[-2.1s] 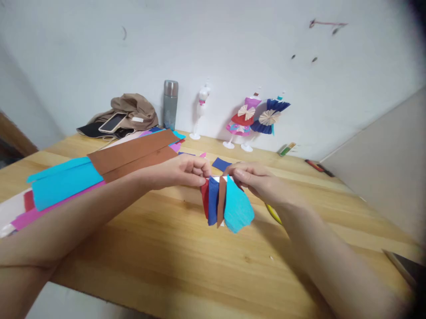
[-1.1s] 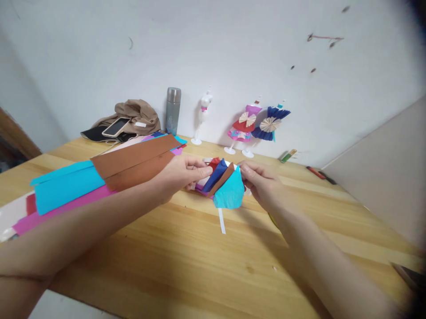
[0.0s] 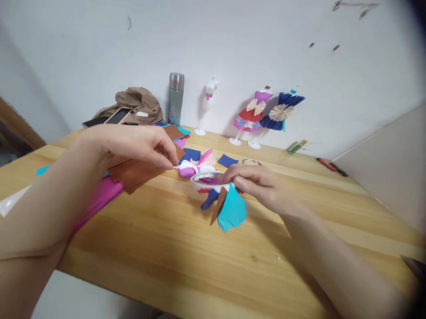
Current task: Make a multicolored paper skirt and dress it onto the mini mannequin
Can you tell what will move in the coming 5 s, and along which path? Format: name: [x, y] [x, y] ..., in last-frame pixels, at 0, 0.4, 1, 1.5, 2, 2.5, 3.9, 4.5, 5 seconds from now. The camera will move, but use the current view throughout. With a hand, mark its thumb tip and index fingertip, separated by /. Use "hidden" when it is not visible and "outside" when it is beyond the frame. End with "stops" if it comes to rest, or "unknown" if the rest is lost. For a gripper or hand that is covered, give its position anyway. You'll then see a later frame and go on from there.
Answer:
multicolored paper skirt on a tape roll: [218, 197] [200, 213] [194, 233] [191, 239] stops
small pink paper piece: [206, 157] [206, 157] [206, 157] [206, 157] [206, 157] [203, 161] [205, 165] stops
left hand: [169, 171]/[174, 171] [186, 208]/[178, 207] [175, 210]/[180, 214] [173, 214]/[168, 218] [183, 179]/[185, 187] [190, 169]/[188, 168] [194, 177]/[194, 175] [194, 179]/[195, 174] unknown
right hand: [232, 180]/[227, 190] [213, 192]/[211, 204] [200, 207]/[198, 217] [205, 206]/[185, 203] [221, 165]/[213, 164] [206, 160]/[200, 159] [211, 161]/[207, 165] [203, 167]/[204, 168] [202, 161]/[204, 167]

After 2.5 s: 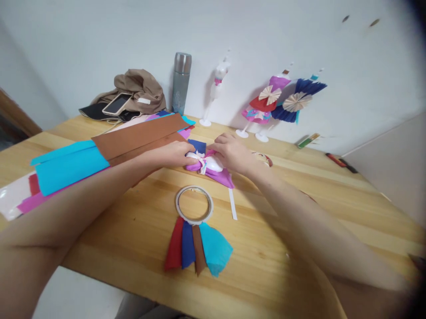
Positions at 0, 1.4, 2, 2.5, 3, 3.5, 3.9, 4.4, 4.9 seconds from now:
small pink paper piece: [210, 153] [212, 157] [207, 159] [210, 159] [219, 152] [232, 160] [234, 166] [225, 171] [224, 175]
left hand: [195, 162]/[193, 160] [200, 170]/[199, 168] [199, 173]/[200, 167] unknown
right hand: [212, 152]/[206, 151] [218, 153]/[213, 158] [210, 159]/[210, 161] [208, 154]/[210, 160] [213, 147]/[213, 153] [229, 149]/[231, 153] [228, 157]/[229, 155] [226, 162]/[224, 158] [225, 171]/[229, 169]

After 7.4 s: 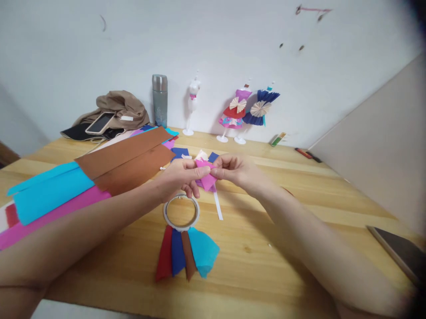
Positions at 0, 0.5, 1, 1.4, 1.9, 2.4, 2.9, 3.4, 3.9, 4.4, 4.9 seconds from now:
small pink paper piece: [206, 175] [214, 181] [214, 183] [215, 186] [215, 193] [213, 194] [213, 194] [213, 195] [214, 192] [216, 194] [213, 199]
scissors with red and yellow handles: [275, 192] [275, 192] [290, 192] [268, 198] [245, 205] [243, 207] [242, 209] [242, 211] [270, 182] [272, 193] [272, 193]
left hand: [216, 172]/[208, 180] [215, 182]/[211, 186] [219, 184]/[217, 185] [213, 185]/[204, 193] [217, 192]/[212, 200] [214, 193]/[209, 202] [214, 193]/[208, 200] [213, 194]/[206, 200] [215, 192]/[210, 197] [217, 193]/[209, 201] unknown
right hand: [205, 175]/[215, 177] [270, 181]/[272, 182] [284, 193]/[286, 183] [281, 217]/[248, 185] [254, 224]/[234, 212] unknown

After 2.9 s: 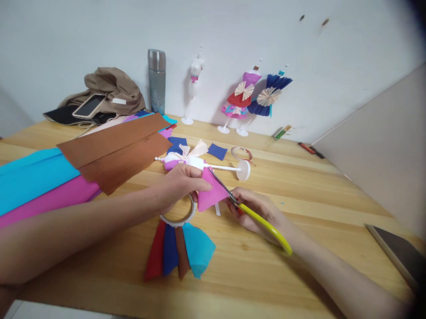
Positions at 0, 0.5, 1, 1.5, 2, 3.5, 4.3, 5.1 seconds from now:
multicolored paper skirt on a tape roll: [179, 238] [179, 238] [179, 238] [179, 238] [179, 238] [185, 244] [183, 230] [184, 229]
small pink paper piece: [211, 189] [210, 190] [212, 186] [217, 186] [214, 192] [212, 195] [209, 224] [206, 223]
scissors with red and yellow handles: [245, 208] [244, 210] [273, 176] [278, 187] stops
right hand: [231, 220]/[233, 213] [230, 219]/[231, 213] [260, 174]/[265, 168] [256, 179]/[254, 175] [209, 191]/[211, 192] [208, 192]/[215, 197] [195, 215]/[208, 224] [190, 209]/[206, 223]

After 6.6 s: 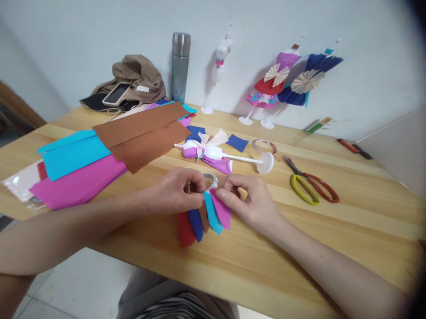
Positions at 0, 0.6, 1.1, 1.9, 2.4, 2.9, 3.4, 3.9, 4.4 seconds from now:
multicolored paper skirt on a tape roll: [202, 207] [196, 224] [193, 220] stops
small pink paper piece: [222, 209] [215, 223] stops
brown crepe paper sheet: [143, 135] [143, 135] [143, 135] [143, 135] [148, 136] [150, 134] [156, 134] [157, 129] [139, 108]
turquoise crepe paper sheet: [74, 153] [74, 153] [74, 153] [74, 153] [74, 153] [74, 153] [88, 139] [101, 132] [126, 130]
magenta crepe paper sheet: [80, 184] [80, 184] [80, 184] [80, 184] [80, 184] [80, 184] [80, 184] [80, 184] [117, 163]
left hand: [200, 198]/[197, 198] [194, 204]/[189, 205] [206, 199]/[196, 203] [172, 144]/[166, 151] [144, 131]/[136, 121] [137, 133]/[135, 127] [146, 138]/[150, 140] [148, 136]/[148, 137] [128, 123]/[127, 121]
right hand: [214, 189]/[230, 203] [225, 176]/[235, 196] [216, 187]/[211, 194] [229, 173]/[236, 197] [231, 171]/[239, 189] [231, 172]/[238, 190] [230, 174]/[238, 190] [229, 177]/[237, 194] [227, 177]/[236, 194]

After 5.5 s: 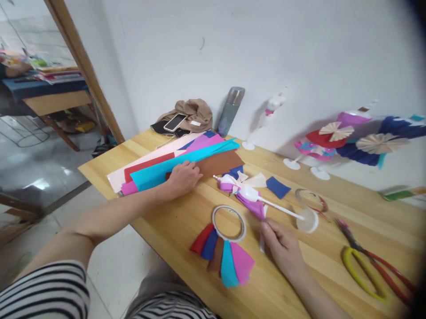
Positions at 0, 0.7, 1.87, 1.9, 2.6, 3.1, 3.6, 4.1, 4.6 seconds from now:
turquoise crepe paper sheet: [174, 166] [186, 168] stops
magenta crepe paper sheet: [190, 148] [208, 143] stops
cream rectangular paper sheet: hidden hidden [294, 191] [307, 190] [307, 194] [309, 194] [300, 209] [295, 211] [298, 215]
left hand: [200, 173]/[195, 171] [180, 150]/[179, 152] [267, 174]/[262, 173] [272, 173]/[267, 173] [314, 198]/[301, 195] [298, 190]/[298, 190] [298, 174]/[293, 190] [307, 202]/[289, 202] [315, 195]/[289, 202]
right hand: [260, 222]/[268, 241] [259, 223]/[268, 241] [311, 197]/[295, 191] [311, 196]/[302, 190] [326, 203]/[314, 199] [326, 200]/[320, 201] [327, 205]/[316, 200] [330, 202]/[303, 196] [310, 202]/[304, 209]

